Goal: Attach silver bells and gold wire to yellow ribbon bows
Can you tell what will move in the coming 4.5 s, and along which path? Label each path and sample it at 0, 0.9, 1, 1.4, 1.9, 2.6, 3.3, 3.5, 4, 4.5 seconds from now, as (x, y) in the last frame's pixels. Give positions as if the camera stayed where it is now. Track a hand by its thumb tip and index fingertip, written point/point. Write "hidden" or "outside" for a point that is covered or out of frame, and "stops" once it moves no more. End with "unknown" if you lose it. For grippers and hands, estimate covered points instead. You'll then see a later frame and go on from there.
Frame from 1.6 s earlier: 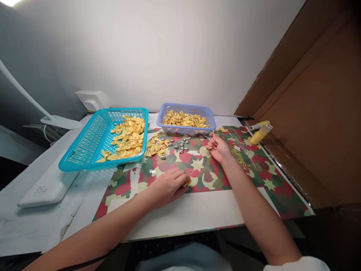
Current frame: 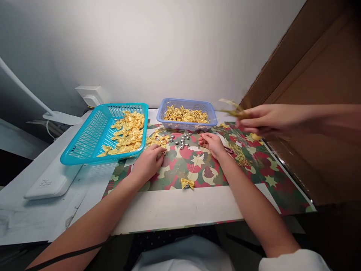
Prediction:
left hand: (164, 154)/(167, 153) (181, 152)/(184, 152) (182, 150)/(181, 152) (177, 135)/(177, 139) (176, 144)/(175, 146) (179, 145)/(180, 148) (180, 150)/(181, 144) (180, 150)/(183, 146) (181, 150)/(182, 147) (181, 150)/(182, 152)
right hand: (200, 134)/(201, 136) (203, 125)/(202, 129) (206, 129)/(203, 135) (196, 138)/(193, 130) (196, 137)/(195, 139) (185, 147)/(187, 148) (190, 146)/(192, 144) (187, 147)/(190, 142) (187, 146)/(188, 145) (184, 150)/(183, 149)

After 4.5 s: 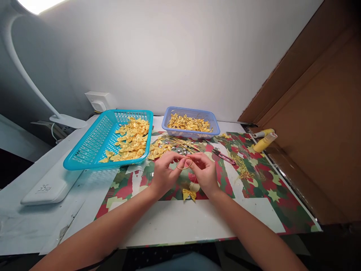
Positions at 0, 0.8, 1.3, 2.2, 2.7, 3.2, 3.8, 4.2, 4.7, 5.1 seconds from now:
yellow ribbon bow with silver bell: (189, 195) (189, 195) (189, 195) (192, 161) (190, 163) (189, 162) (187, 163) (186, 162) (189, 175) (190, 173)
gold wire tie: (186, 159) (188, 162) (194, 156) (192, 157) (190, 160) (188, 161) (187, 163) (184, 161) (186, 173) (185, 170)
left hand: (185, 159)/(186, 161) (187, 171)/(179, 179) (196, 193)/(180, 201) (189, 158)/(183, 162) (191, 161)/(186, 164) (194, 165)/(185, 165) (190, 163)/(184, 170) (188, 164)/(182, 169) (191, 179)/(184, 181) (192, 172)/(185, 177)
right hand: (188, 160)/(187, 158) (193, 161)/(194, 166) (198, 159)/(197, 161) (202, 156)/(200, 159) (194, 162)/(194, 168) (192, 162)/(192, 165) (190, 163)/(191, 165) (191, 162)/(196, 171) (193, 171)/(203, 181) (189, 168)/(190, 173)

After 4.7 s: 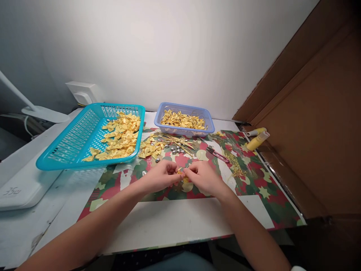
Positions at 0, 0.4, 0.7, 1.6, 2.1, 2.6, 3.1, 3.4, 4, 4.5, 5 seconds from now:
yellow ribbon bow with silver bell: (182, 175) (183, 172) (181, 167) (170, 154) (178, 161) (178, 161) (168, 145) (161, 142) (168, 150) (166, 146) (184, 188)
gold wire tie: (179, 172) (178, 169) (176, 164) (166, 155) (173, 162) (173, 161) (168, 158) (165, 156) (158, 152) (156, 147) (173, 185)
needle with yellow thread: hidden hidden (193, 158) (232, 149) (239, 152) (234, 153) (197, 161) (207, 153) (201, 152) (205, 152) (201, 149)
left hand: (184, 179)/(176, 181) (185, 172)/(177, 177) (182, 166)/(176, 172) (175, 154)/(171, 160) (175, 163)/(177, 168) (180, 160)/(174, 166) (168, 148)/(161, 150) (160, 146)/(157, 147) (164, 152)/(159, 152) (165, 149)/(159, 151) (179, 188)/(175, 188)
right hand: (186, 170)/(197, 181) (182, 167)/(184, 172) (199, 161)/(200, 168) (237, 157)/(233, 165) (243, 149)/(238, 156) (237, 146)/(235, 155) (198, 160)/(200, 167) (207, 146)/(212, 152) (200, 146)/(208, 151) (203, 145)/(211, 150) (197, 144)/(205, 150)

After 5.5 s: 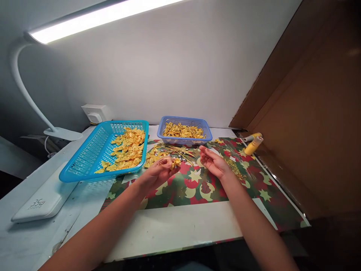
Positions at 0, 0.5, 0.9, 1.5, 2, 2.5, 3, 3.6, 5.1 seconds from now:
yellow ribbon bow with silver bell: (176, 162) (177, 165) (173, 159) (181, 181) (194, 204) (174, 164) (177, 164) (178, 166) (180, 167)
gold wire tie: (168, 165) (169, 166) (164, 160) (170, 180) (183, 202) (167, 167) (170, 167) (171, 168) (172, 166)
needle with yellow thread: (204, 152) (205, 153) (199, 159) (192, 159) (192, 159) (193, 159) (182, 166) (183, 168) (185, 169)
left hand: (173, 166)/(170, 167) (174, 167)/(170, 168) (171, 162)/(167, 160) (177, 184)/(174, 184) (188, 201)/(189, 202) (177, 165)/(172, 169) (178, 165)/(173, 169) (178, 166)/(175, 166) (181, 168)/(177, 170)
right hand: (204, 150)/(205, 146) (205, 150)/(209, 149) (198, 153)/(201, 155) (188, 160)/(191, 162) (190, 160)/(190, 161) (196, 161)/(196, 162) (186, 168)/(182, 170) (188, 170)/(186, 175) (189, 170)/(187, 176)

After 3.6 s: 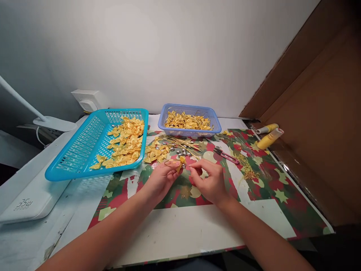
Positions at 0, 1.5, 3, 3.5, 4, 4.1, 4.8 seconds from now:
left hand: (182, 164)/(179, 163) (185, 166)/(181, 168) (187, 168)/(186, 169) (186, 168)/(184, 169) (186, 168)/(182, 169) (187, 167)/(181, 169) (186, 165)/(179, 169)
right hand: (193, 168)/(191, 174) (196, 169)/(192, 176) (192, 168)/(191, 171) (195, 167)/(192, 172) (195, 167)/(191, 172) (195, 168)/(190, 172) (188, 167)/(185, 168)

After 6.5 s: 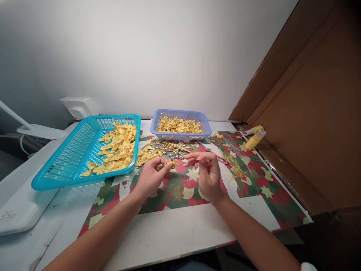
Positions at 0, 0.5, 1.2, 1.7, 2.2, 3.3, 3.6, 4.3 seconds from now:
yellow ribbon bow with silver bell: (173, 163) (172, 161) (174, 164) (175, 163) (176, 166) (184, 180) (184, 183) (178, 171)
gold wire tie: (170, 163) (168, 161) (169, 164) (169, 162) (171, 165) hidden hidden (172, 174)
needle with yellow thread: (199, 159) (224, 152) (243, 147) (243, 148) (253, 149) (210, 180) (209, 181) (216, 152)
left hand: (176, 164)/(169, 170) (174, 162)/(167, 168) (176, 164)/(168, 171) (177, 165)/(171, 168) (180, 167)/(172, 172) (173, 180)/(182, 185) (174, 182)/(183, 189) (173, 173)/(174, 178)
right hand: (201, 159)/(196, 163) (223, 150)/(220, 153) (240, 144)/(236, 148) (238, 145)/(238, 147) (247, 144)/(248, 148) (189, 174)/(184, 177) (188, 177)/(184, 181) (222, 144)/(224, 146)

